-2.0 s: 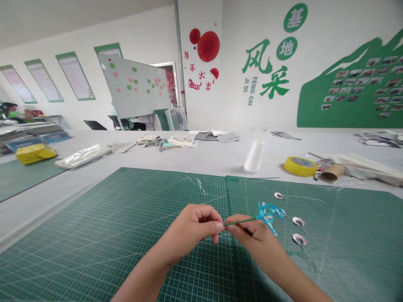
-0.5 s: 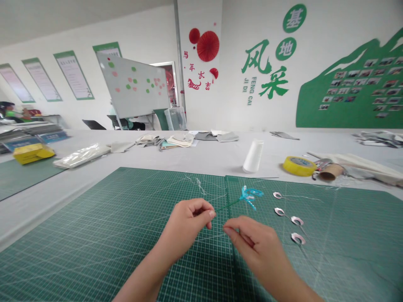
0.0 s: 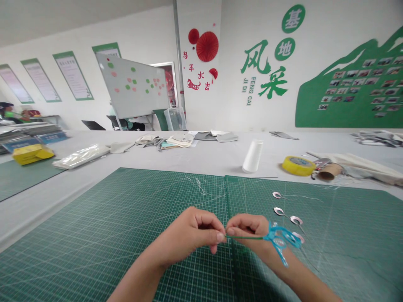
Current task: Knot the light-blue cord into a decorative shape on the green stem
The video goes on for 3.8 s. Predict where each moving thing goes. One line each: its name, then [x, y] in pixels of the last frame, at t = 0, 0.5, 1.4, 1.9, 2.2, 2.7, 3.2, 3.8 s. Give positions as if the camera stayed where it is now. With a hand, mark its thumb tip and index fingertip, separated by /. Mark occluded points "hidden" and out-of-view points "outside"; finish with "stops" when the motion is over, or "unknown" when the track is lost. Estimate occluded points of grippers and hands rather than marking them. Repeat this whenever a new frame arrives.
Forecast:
light-blue cord ornament on green stem: [268, 238] [261, 273] [240, 209] [236, 213] [237, 214] [242, 224] [242, 222] [241, 218]
left hand: [225, 239]/[226, 247] [216, 257]/[220, 270] [208, 219]/[210, 230] [208, 217]/[218, 219] [208, 219]/[218, 221] [213, 224]/[223, 227] [212, 223]/[222, 225] [210, 219]/[221, 221]
right hand: [226, 229]/[227, 238] [231, 236]/[232, 248] [239, 220]/[234, 225] [253, 213]/[244, 210] [267, 197]/[261, 194] [278, 185]/[262, 191] [300, 180]/[275, 181] [301, 182]/[275, 183]

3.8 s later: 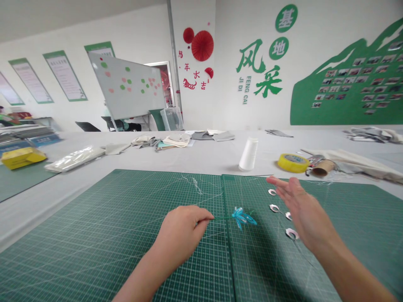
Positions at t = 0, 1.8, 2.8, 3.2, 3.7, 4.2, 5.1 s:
light-blue cord ornament on green stem: [236, 216] [229, 189] [235, 195] [234, 194] [234, 194] [233, 194] [230, 208]
thin green thread: hidden [254, 229] [255, 224] [267, 220] [277, 216] [291, 219] hidden
left hand: [205, 218]/[216, 219] [201, 205]/[208, 201] [205, 209]/[212, 207] [204, 208]/[211, 206] [204, 208]/[211, 207] [203, 210]/[211, 207] [198, 222]/[205, 221]
right hand: [292, 179]/[268, 180] [303, 203]/[293, 191] [260, 196]/[253, 199] [277, 195]/[274, 202] [293, 200]/[292, 205] [307, 199]/[310, 203] [290, 215]/[283, 200]

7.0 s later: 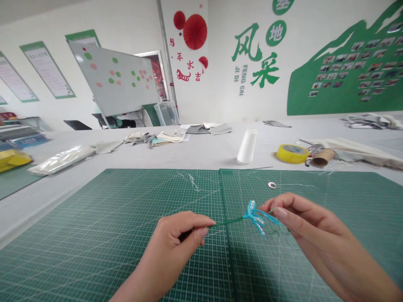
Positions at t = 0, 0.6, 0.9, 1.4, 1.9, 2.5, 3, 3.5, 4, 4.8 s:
light-blue cord ornament on green stem: [246, 216] [250, 229] [252, 231] [252, 230] [259, 245] [259, 247] [257, 243] [248, 227] [248, 228] [224, 230]
thin green thread: [277, 230] [296, 231] [306, 209] hidden hidden [282, 246] [277, 244] [283, 246] [287, 247] [287, 230]
white and dark oval petal on wire: [295, 229] [295, 229] [295, 229] hidden hidden hidden hidden hidden hidden [279, 275]
left hand: [205, 229]/[216, 229] [204, 230]/[219, 229] [203, 232]/[219, 232] [203, 231]/[219, 230] [206, 237]/[224, 239] [208, 238]/[224, 241] [203, 238]/[221, 240] [200, 232]/[216, 232] [199, 231]/[215, 230] [180, 234]/[196, 231]
right hand: [274, 208]/[268, 212] [320, 187]/[341, 212] [321, 184]/[333, 200] [293, 225]/[259, 226] [273, 250]/[269, 258] [280, 238]/[288, 249] [269, 229]/[277, 237] [315, 252]/[313, 254] [269, 217]/[273, 219] [298, 185]/[279, 186]

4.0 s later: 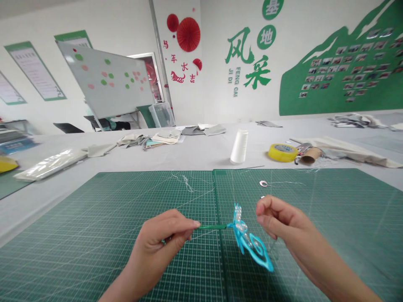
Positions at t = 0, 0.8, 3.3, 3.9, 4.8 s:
light-blue cord ornament on green stem: [234, 225] [211, 229] [238, 204] [230, 191] [239, 288]
thin green thread: [269, 242] [274, 226] hidden [253, 214] [253, 212]
white and dark oval petal on wire: hidden [266, 268] [312, 232] stops
left hand: [188, 230]/[202, 228] [169, 234]/[184, 230] [200, 223]/[211, 219] [202, 215]/[207, 217] [212, 274]/[216, 281]
right hand: [254, 214]/[258, 216] [283, 183]/[267, 184] [216, 253]/[213, 218] [212, 222]/[207, 223] [219, 247]/[227, 255]

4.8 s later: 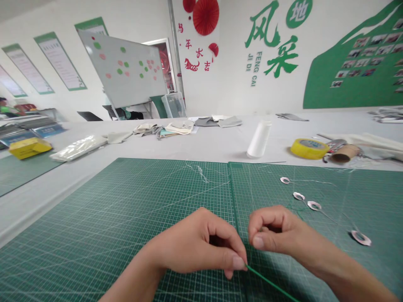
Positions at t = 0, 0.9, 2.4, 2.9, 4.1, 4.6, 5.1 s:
light-blue cord ornament on green stem: [277, 287] [251, 189] [260, 237] [242, 186] [279, 293] [243, 193] [248, 187]
left hand: [244, 267]/[247, 274] [218, 201]/[222, 211] [219, 225]/[225, 240] [212, 199]/[216, 208] [225, 260]/[233, 272] [213, 204]/[217, 215] [218, 203]/[220, 212]
right hand: [249, 241]/[256, 250] [242, 223]/[230, 227] [245, 217]/[242, 226] [237, 222]/[228, 225] [238, 234]/[247, 247] [244, 221]/[236, 226] [235, 221]/[233, 233]

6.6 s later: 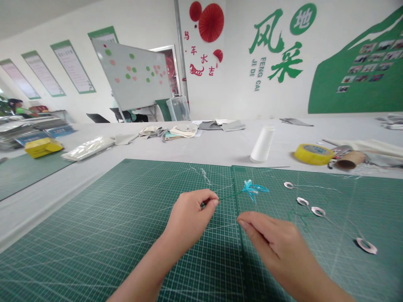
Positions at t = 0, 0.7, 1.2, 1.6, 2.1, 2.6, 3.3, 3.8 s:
light-blue cord ornament on green stem: [245, 190] [288, 248] [272, 263] [251, 207] [249, 189] [279, 238] [257, 207] [247, 193]
thin green thread: [297, 218] [298, 218] [287, 215] [279, 212] [296, 217] stops
left hand: [216, 201]/[219, 210] [234, 235]/[239, 244] [226, 243]/[232, 255] [217, 212]/[219, 223] [220, 204]/[221, 212] [230, 235]/[234, 241] [221, 231]/[221, 244] [219, 205]/[220, 215]
right hand: [244, 222]/[238, 231] [239, 219]/[238, 229] [244, 220]/[248, 233] [250, 225]/[242, 230] [241, 223]/[237, 232] [241, 220]/[240, 229] [246, 230]/[245, 246] [241, 228]/[236, 239]

